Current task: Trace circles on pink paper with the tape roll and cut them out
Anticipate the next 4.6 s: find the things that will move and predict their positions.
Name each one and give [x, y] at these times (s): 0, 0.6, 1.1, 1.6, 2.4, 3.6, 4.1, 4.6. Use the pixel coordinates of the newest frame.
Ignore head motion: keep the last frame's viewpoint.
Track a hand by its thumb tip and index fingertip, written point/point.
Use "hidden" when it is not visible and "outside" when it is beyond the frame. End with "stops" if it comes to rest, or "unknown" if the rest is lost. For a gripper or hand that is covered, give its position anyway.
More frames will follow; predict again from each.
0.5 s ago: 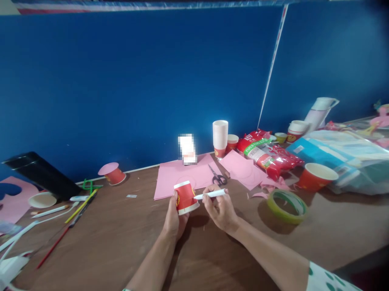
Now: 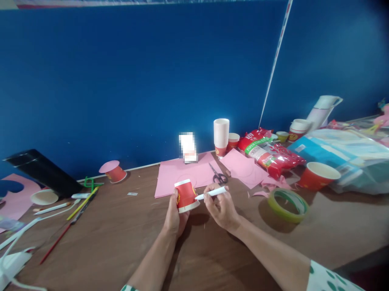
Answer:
white marker pen: [211, 193] [210, 193] [215, 190] [218, 194] [205, 204] [205, 202] [207, 199] [209, 195]
right hand: [207, 194]/[205, 200] [205, 195]/[205, 200] [210, 188]/[206, 183] [212, 193]/[206, 194] [201, 205]/[198, 209] [201, 203]/[199, 207] [203, 200]/[202, 206] [205, 195]/[204, 201]

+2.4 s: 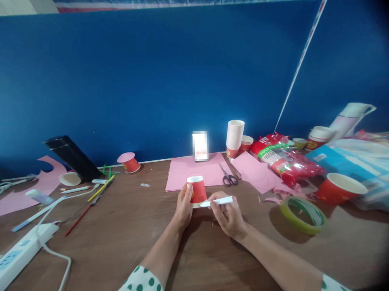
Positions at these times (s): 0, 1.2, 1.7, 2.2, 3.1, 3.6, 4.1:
white marker pen: [217, 202] [217, 200] [219, 198] [222, 193] [225, 191] [222, 196] [221, 196]
left hand: [192, 185]/[197, 188] [191, 186]/[196, 185] [189, 186]/[194, 186] [186, 184]/[195, 184] [185, 184]/[195, 185] [184, 184]/[192, 182] [187, 183]/[194, 180]
right hand: [213, 202]/[210, 205] [213, 200]/[210, 204] [215, 197]/[213, 203] [217, 193]/[216, 199] [222, 188]/[219, 196] [218, 196]/[214, 193] [218, 197]/[211, 191]

